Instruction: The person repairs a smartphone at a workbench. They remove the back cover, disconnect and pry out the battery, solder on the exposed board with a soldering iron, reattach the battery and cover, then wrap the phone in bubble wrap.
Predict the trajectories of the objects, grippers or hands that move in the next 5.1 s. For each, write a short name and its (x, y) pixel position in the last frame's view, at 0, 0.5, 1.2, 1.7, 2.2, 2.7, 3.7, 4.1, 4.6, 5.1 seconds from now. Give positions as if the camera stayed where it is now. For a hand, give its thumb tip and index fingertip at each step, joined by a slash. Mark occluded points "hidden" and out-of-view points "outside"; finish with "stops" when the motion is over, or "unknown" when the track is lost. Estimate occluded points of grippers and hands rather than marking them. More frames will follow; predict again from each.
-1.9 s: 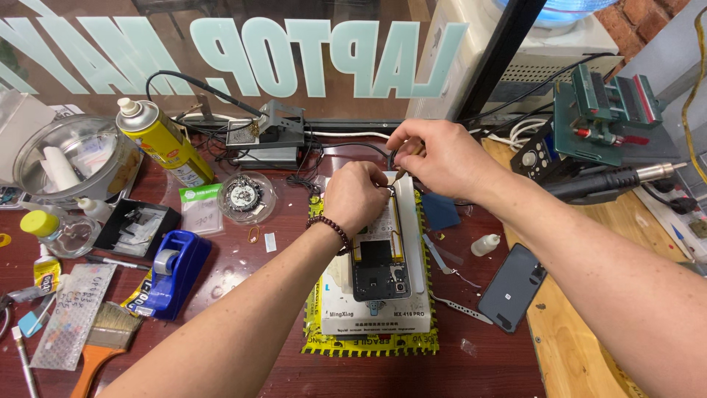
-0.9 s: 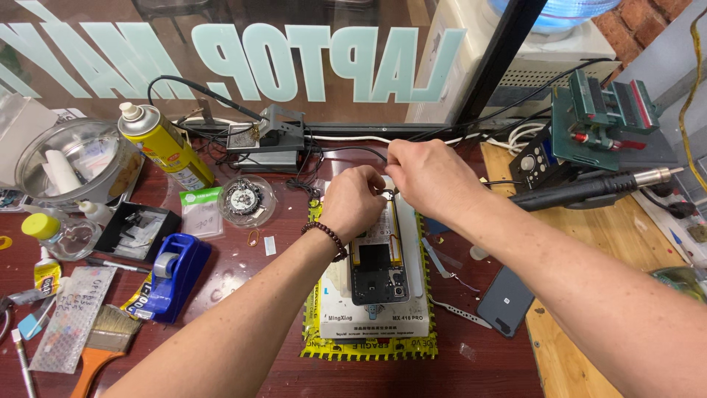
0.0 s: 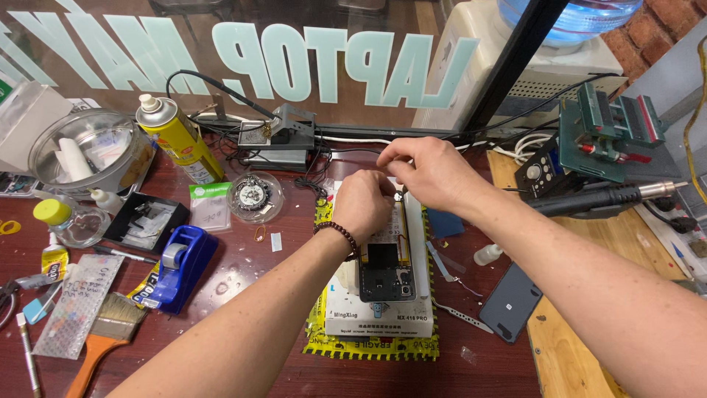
brass precision screwdriver: (410, 180) (415, 177) (417, 177) (417, 173) (418, 175) (418, 176) (417, 175) (419, 176) (421, 171) (422, 180)
left hand: (386, 197)/(392, 192) (389, 199)/(392, 192) (393, 204)/(391, 192) (394, 199)/(390, 189) (394, 199)/(391, 190) (395, 200)/(392, 190) (395, 200)/(392, 190) (394, 200)/(391, 190) (393, 190)/(390, 188) (338, 209)/(333, 208)
right hand: (400, 169)/(386, 164) (417, 164)/(401, 159) (418, 162)/(405, 156) (414, 158)/(404, 152) (417, 159)/(404, 154) (416, 161)/(404, 155) (417, 158)/(404, 153) (418, 161)/(405, 155) (419, 158)/(407, 151) (421, 167)/(408, 161)

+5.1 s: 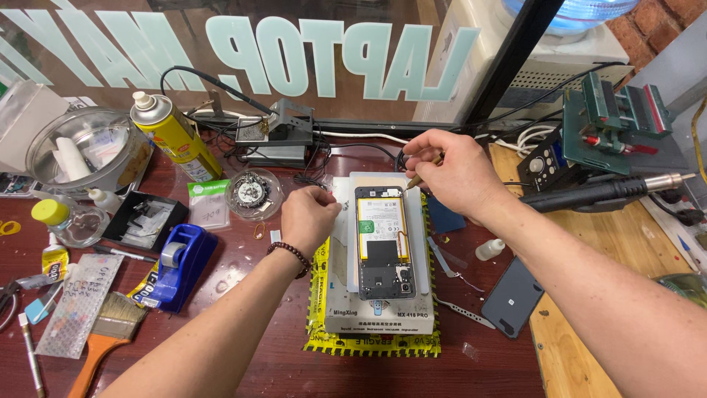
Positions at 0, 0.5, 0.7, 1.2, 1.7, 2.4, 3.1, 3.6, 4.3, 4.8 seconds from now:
smartphone with back removed: (383, 242) (383, 242) (383, 242) (383, 242) (383, 242) (383, 242) (384, 242) (405, 236) (415, 214) (402, 192)
brass precision screwdriver: (421, 175) (421, 176) (418, 177) (418, 172) (452, 173) (458, 263) hidden hidden (458, 291) (458, 291)
left hand: (337, 205)/(332, 204) (349, 211)/(344, 212) (348, 211)/(343, 212) (350, 211)/(344, 212) (364, 183)/(362, 177) (356, 244)/(349, 239) (359, 236)/(366, 238) (391, 231)/(394, 232) (403, 174)/(410, 188) (396, 164)/(384, 178)
right hand: (420, 162)/(407, 155) (417, 169)/(403, 158) (408, 175)/(405, 162) (408, 168)/(400, 159) (448, 167)/(447, 162) (456, 260)/(457, 260) (396, 252)/(409, 228) (394, 255)/(405, 232) (471, 203)/(423, 209) (428, 220)/(422, 200)

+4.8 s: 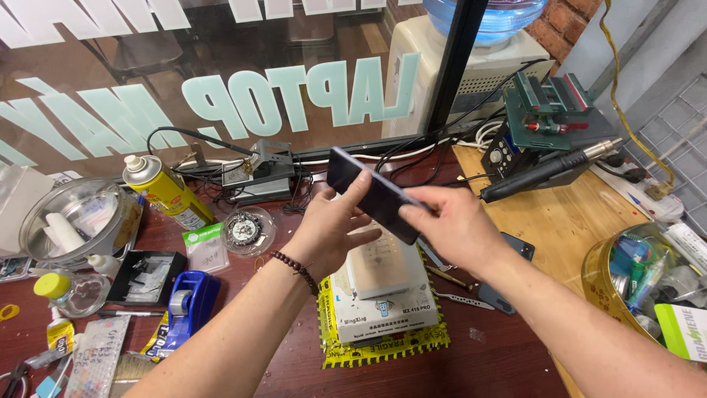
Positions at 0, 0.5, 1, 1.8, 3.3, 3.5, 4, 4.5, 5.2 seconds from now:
smartphone with back removed: (378, 197) (389, 215) (375, 244) (361, 226) stops
SIM ejector pin with loop: hidden (464, 264) (441, 228) (439, 222) (394, 201) (402, 202) (417, 205) (406, 203) (420, 202)
left hand: (367, 173)/(361, 188) (386, 209)/(376, 198) (377, 229)/(359, 222) (378, 222)/(367, 210) (387, 211)/(381, 204) stops
right hand: (405, 215)/(397, 200) (409, 201)/(397, 196) (443, 231)/(440, 226) (445, 222)/(441, 217) (397, 192)/(392, 189) (398, 186)/(392, 183) (412, 191)/(404, 187) (404, 197)/(412, 191) (416, 189)/(408, 186)

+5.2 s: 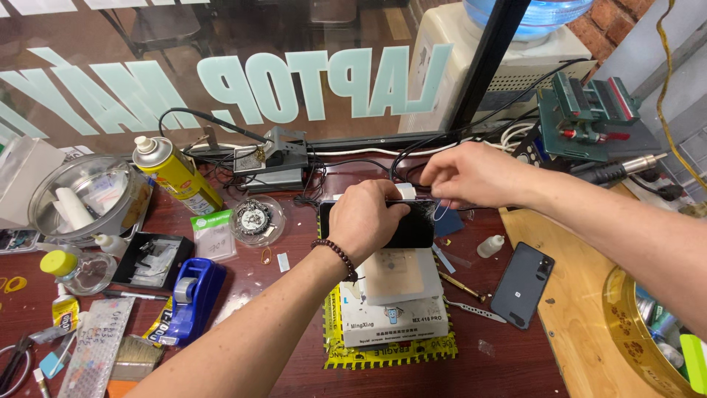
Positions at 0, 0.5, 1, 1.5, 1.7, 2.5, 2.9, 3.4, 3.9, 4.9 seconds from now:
SIM ejector pin with loop: (440, 208) (462, 266) (477, 278) stops
left hand: (405, 209)/(397, 203) (411, 220)/(393, 206) (412, 221)/(397, 209) (413, 220)/(397, 207) (412, 220)/(399, 205) (412, 221)/(399, 205) (412, 220)/(400, 205) (412, 219)/(398, 208) (406, 239)/(393, 226) (408, 235)/(390, 222)
right hand: (436, 193)/(428, 189) (458, 264)/(451, 250) (423, 201)/(417, 200) (418, 191)/(419, 193) (417, 198)/(413, 193) (418, 193)/(414, 187) (419, 192)/(415, 186) (425, 176)/(419, 170) (415, 200)/(416, 197) (453, 295)/(451, 286)

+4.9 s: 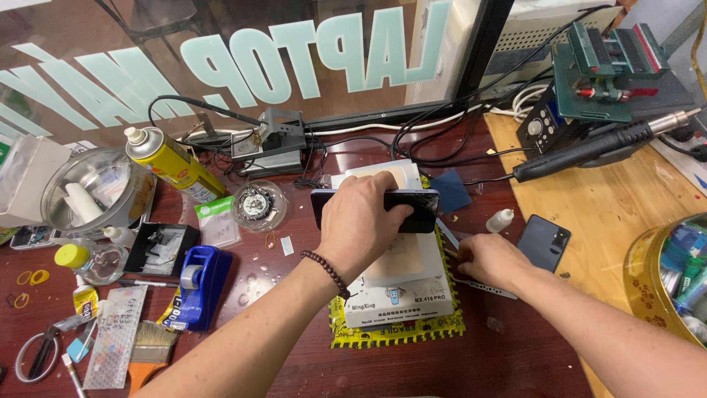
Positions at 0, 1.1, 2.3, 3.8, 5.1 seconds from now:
smartphone with back removed: (376, 210) (385, 200) (376, 179) (387, 181) (399, 167)
left hand: (407, 211)/(388, 198) (384, 199)/(370, 177) (358, 131)/(347, 127) (370, 128)/(360, 137) (434, 162)/(411, 102)
right hand: (462, 270)/(460, 260) (419, 188)/(420, 174) (424, 196)/(416, 196) (433, 193)/(423, 187) (430, 139)/(429, 140)

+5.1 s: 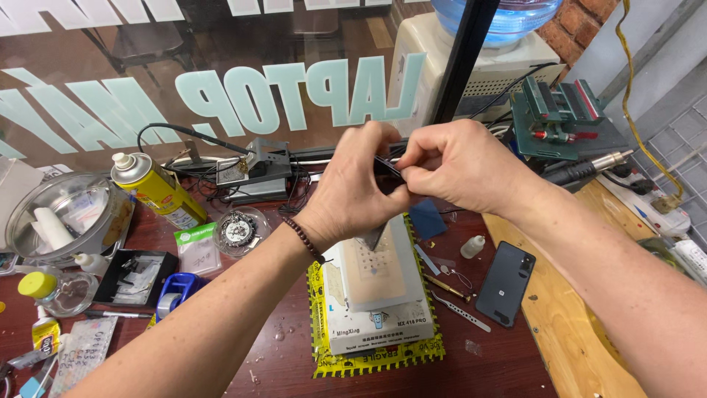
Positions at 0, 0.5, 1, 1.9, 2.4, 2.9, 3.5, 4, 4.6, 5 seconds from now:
smartphone with back removed: (381, 199) (400, 192) (382, 222) (384, 230) (385, 228) (387, 229) (377, 200) (387, 199) (403, 197) (396, 188)
left hand: (412, 195)/(392, 143) (426, 223)/(390, 163) (384, 203)/(356, 144) (342, 153)/(359, 186) (339, 150)/(369, 183) (336, 149)/(366, 174) (394, 177)/(342, 137) (415, 195)/(363, 137) (430, 218)/(385, 145) (416, 188)/(393, 152)
right hand: (408, 176)/(407, 176) (405, 163)/(387, 149) (429, 241)/(427, 228) (398, 226)/(401, 222) (378, 194)/(372, 186) (365, 181)/(354, 175) (373, 143)/(366, 132) (392, 149)/(390, 150) (403, 142)/(401, 144) (387, 115)/(377, 132)

